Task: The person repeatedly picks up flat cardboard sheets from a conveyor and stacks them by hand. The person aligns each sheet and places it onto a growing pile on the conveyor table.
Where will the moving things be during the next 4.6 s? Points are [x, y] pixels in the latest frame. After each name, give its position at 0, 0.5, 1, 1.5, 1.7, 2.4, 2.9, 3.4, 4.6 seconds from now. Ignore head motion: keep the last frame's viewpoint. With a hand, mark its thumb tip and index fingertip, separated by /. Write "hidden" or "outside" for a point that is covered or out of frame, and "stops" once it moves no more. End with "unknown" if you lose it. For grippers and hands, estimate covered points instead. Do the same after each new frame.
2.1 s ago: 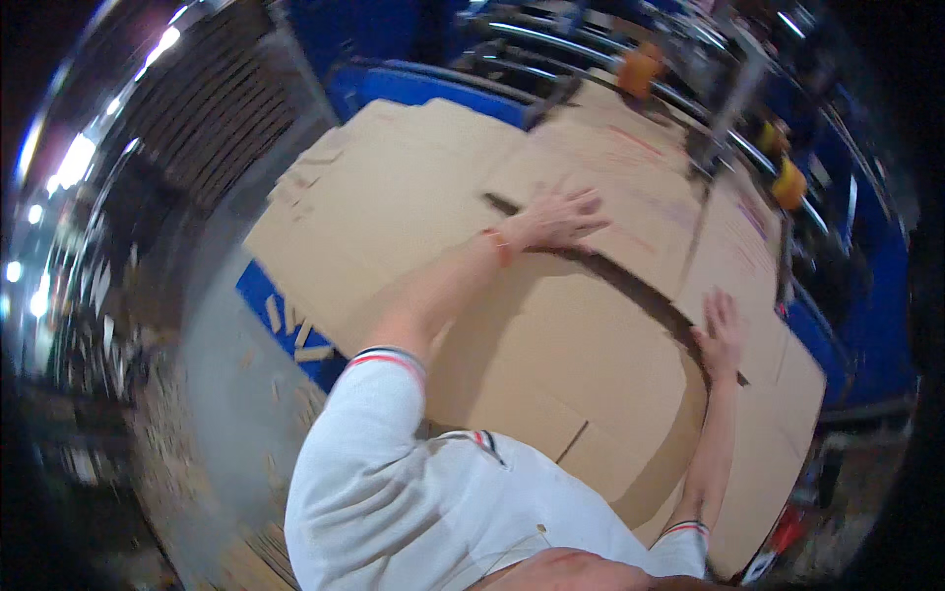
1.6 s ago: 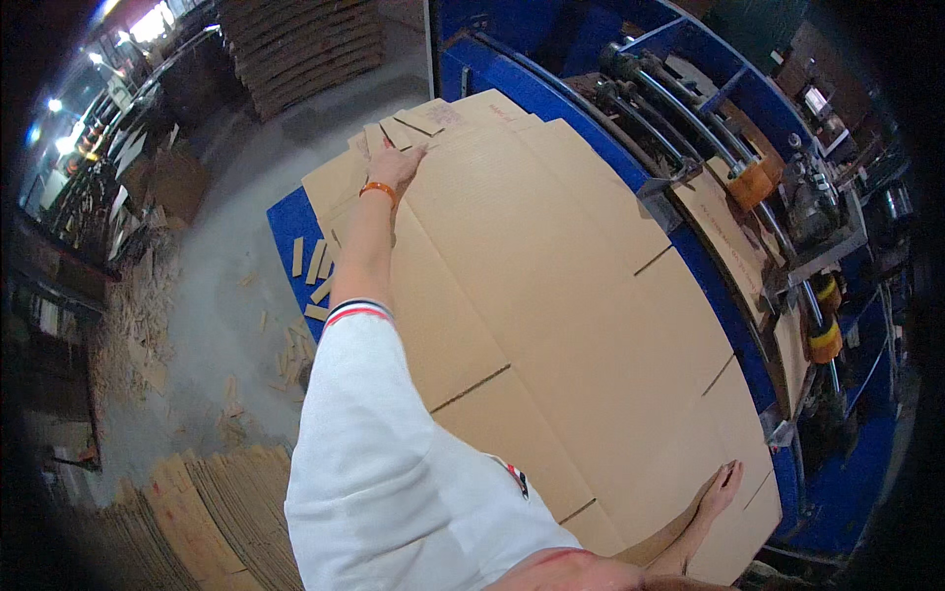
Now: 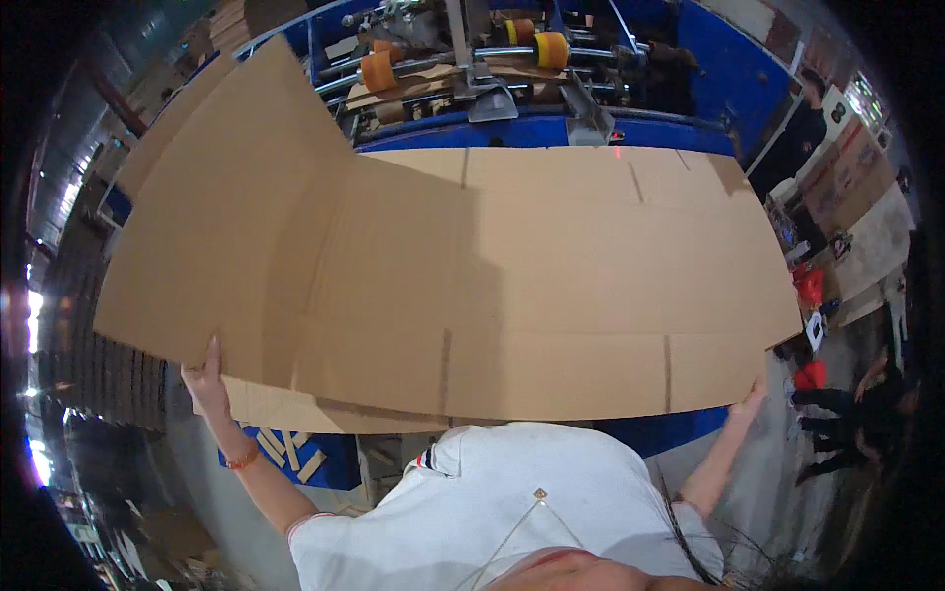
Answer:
printed cardboard box blank: [465, 281] [437, 229] [476, 188] [374, 117] [374, 117] [374, 117] [374, 117] hidden hidden
printed cardboard box blank: [325, 415] [325, 415] [325, 415] [325, 415] [447, 272] [455, 264] [457, 249] [473, 222] [435, 97]
left hand: [215, 340]/[207, 331] [366, 338]/[367, 308] [403, 319]/[429, 289] [309, 251]/[296, 242] [270, 291]/[262, 301] [279, 424]/[286, 392] [214, 320]/[204, 315] [356, 339]/[352, 308] [291, 279]/[274, 273]
right hand: [765, 378]/[757, 371] [632, 283]/[638, 251] [545, 300]/[535, 278] [556, 217]/[562, 187] [558, 222]/[561, 200] [642, 320]/[651, 300] [751, 366]/[747, 358] [649, 285]/[654, 257] [554, 244]/[559, 215]

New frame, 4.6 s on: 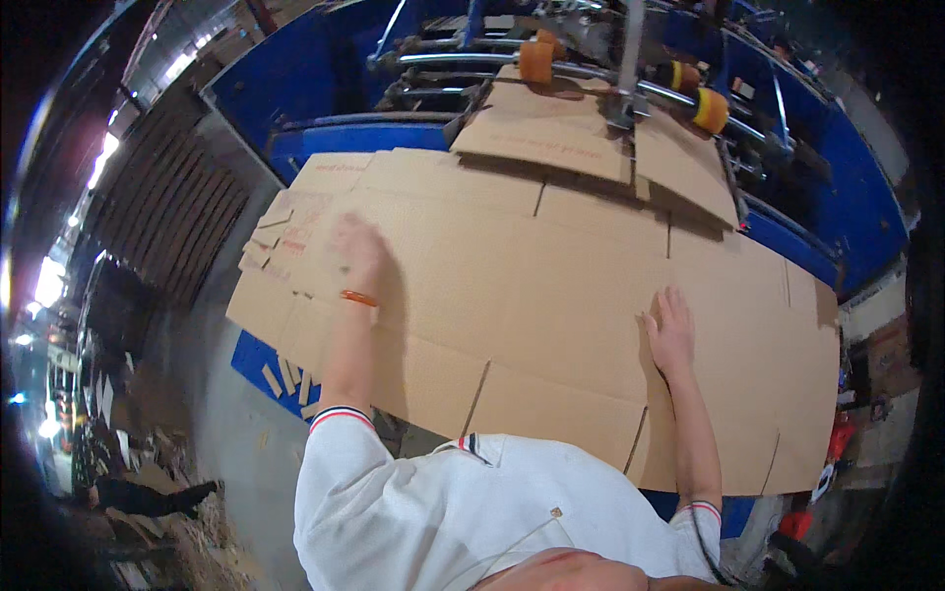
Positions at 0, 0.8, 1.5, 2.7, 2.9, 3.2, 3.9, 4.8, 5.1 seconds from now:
printed cardboard box blank: [554, 318] [549, 303] [553, 299] [590, 264] [584, 292] [587, 304] [558, 302] [592, 307] [594, 303]
left hand: [376, 233]/[361, 220] [247, 220]/[266, 203] [279, 261]/[268, 246] [483, 348]/[520, 331] [445, 365]/[476, 354] [422, 377]/[452, 368] [424, 233]/[414, 241] [641, 214]/[640, 234] [644, 221]/[631, 231]
right hand: [647, 311]/[663, 285] [650, 353]/[666, 327] [754, 503]/[755, 493] [617, 384]/[618, 359] [583, 441]/[584, 408] [546, 459]/[552, 424] [626, 480]/[643, 447] [722, 303]/[719, 310] [714, 278]/[706, 295]

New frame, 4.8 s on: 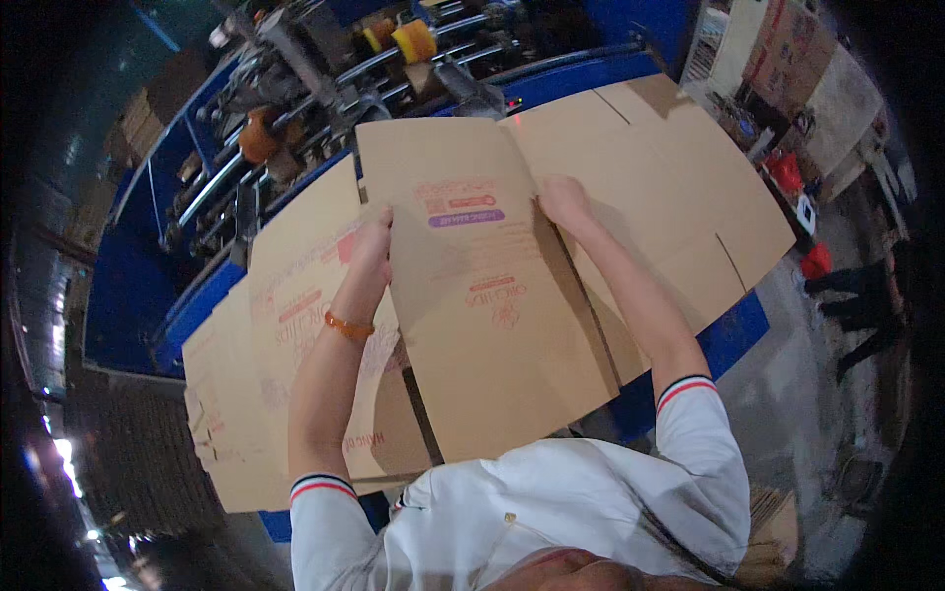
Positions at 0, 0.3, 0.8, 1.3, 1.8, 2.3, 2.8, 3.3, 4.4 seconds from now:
printed cardboard box blank: [428, 295] [428, 287] [452, 291] [454, 287] [458, 299] [395, 318] [364, 370] [356, 312] [297, 167]
printed cardboard box blank: [664, 192] [664, 192] [664, 192] [664, 192] [664, 192] [664, 192] [664, 192] [664, 192] [382, 331]
left hand: [386, 197]/[406, 209] [390, 201]/[397, 214] [386, 298]/[404, 303] [397, 297]/[413, 303] [413, 316]/[427, 331] [459, 330]/[431, 298] [425, 444]/[407, 403] [374, 407]/[383, 377] [226, 388]/[214, 396]
right hand: [536, 186]/[542, 192] [511, 172]/[522, 190] [540, 247]/[565, 274] [551, 238]/[560, 263] [568, 290]/[591, 314] [542, 308]/[548, 264] [534, 379]/[529, 323] [548, 339]/[519, 318] [517, 209]/[517, 189]

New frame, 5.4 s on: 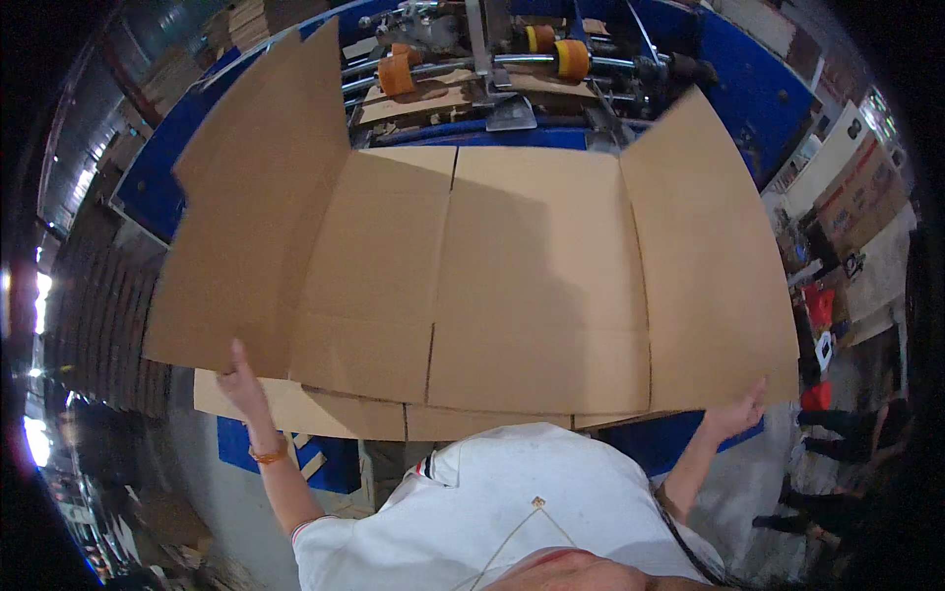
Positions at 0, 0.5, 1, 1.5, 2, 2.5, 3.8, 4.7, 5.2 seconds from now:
printed cardboard box blank: [472, 281] [499, 253] [493, 231] [474, 161] [454, 121] [454, 121] hidden hidden hidden
printed cardboard box blank: [369, 418] [369, 418] [369, 418] [369, 418] [437, 298] [421, 311] [486, 311] [503, 276] [492, 207]
left hand: [240, 339]/[230, 336] [427, 374]/[451, 346] [422, 337]/[447, 310] [414, 226]/[422, 198] [250, 317]/[229, 328] [257, 333]/[228, 340] [224, 393]/[208, 377] [420, 385]/[449, 359] [415, 285]/[443, 259]
right hand: [750, 381]/[758, 369] [606, 356]/[593, 331] [586, 334]/[564, 309] [586, 214]/[579, 187] [608, 223]/[610, 209] [621, 230]/[626, 216] [781, 373]/[774, 364] [605, 371]/[584, 350] [593, 275]/[568, 254]

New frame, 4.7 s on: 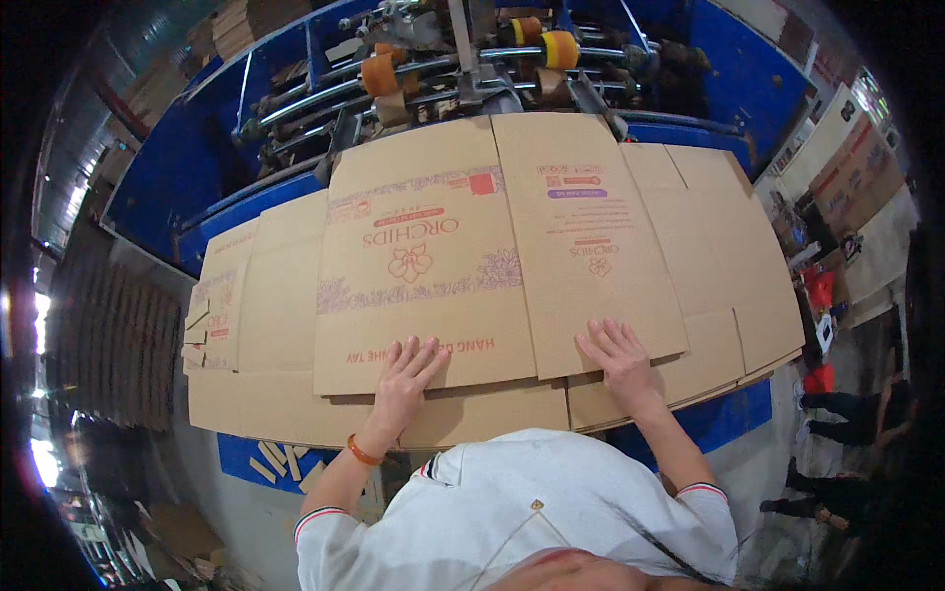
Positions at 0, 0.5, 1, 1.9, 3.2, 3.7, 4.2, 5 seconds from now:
printed cardboard box blank: [495, 259] [480, 189] [440, 118] [440, 118] hidden hidden hidden hidden
printed cardboard box blank: [495, 409] [495, 409] [495, 409] [450, 295] [485, 259] [485, 241] [459, 148] [446, 115]
left hand: [416, 380]/[444, 351] [406, 276]/[434, 248] [281, 296]/[262, 285] [249, 419]/[221, 400] [362, 354]/[362, 318] [415, 352]/[439, 319] [400, 225]/[402, 198] [207, 333]/[198, 348]
right hand: [609, 357]/[586, 335] [592, 257]/[564, 236] [608, 184]/[616, 165] [780, 371]/[774, 370] [649, 336]/[653, 302] [575, 336]/[554, 310] [607, 192]/[611, 168] [502, 151]/[507, 147]

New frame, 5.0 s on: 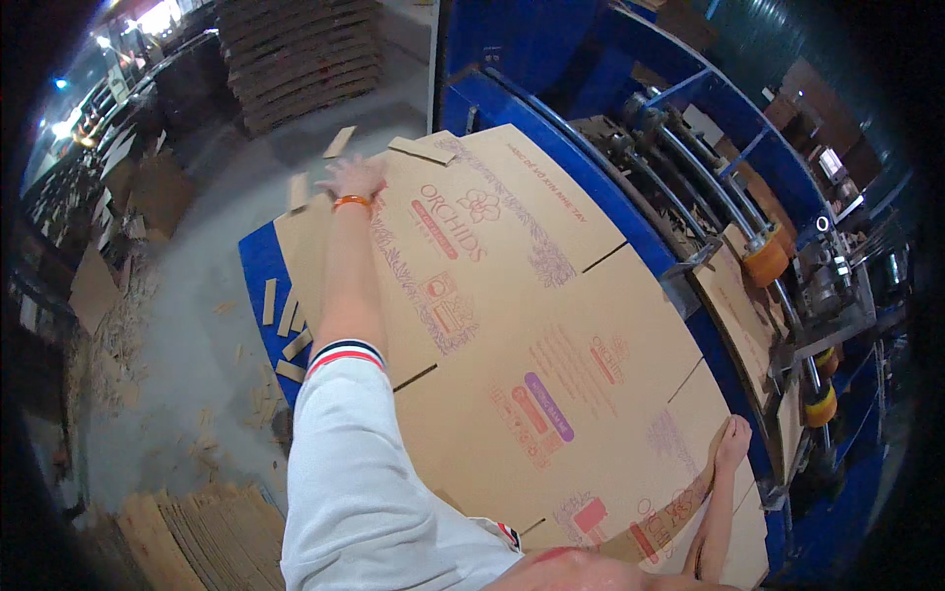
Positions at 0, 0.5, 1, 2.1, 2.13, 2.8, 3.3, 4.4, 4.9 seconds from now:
bundle of printed cardboard sheets: [532, 347] [535, 343] [660, 315] [506, 570] stops
printed cardboard box blank: hidden hidden hidden [598, 582] [604, 573] [665, 561] [655, 511] [649, 471] [655, 481]
left hand: [382, 165]/[355, 161] [397, 148]/[368, 155] [364, 30]/[373, 55] [393, 416]/[395, 358] [400, 405]/[402, 349] [489, 457]/[532, 445] [501, 500]/[547, 511] [587, 280]/[550, 283] [596, 297]/[568, 291]
right hand: [733, 419]/[735, 415] [737, 422]/[736, 423] [851, 494]/[851, 498] outside outside outside outside/[609, 590] [738, 531]/[716, 527] [736, 535]/[719, 544]

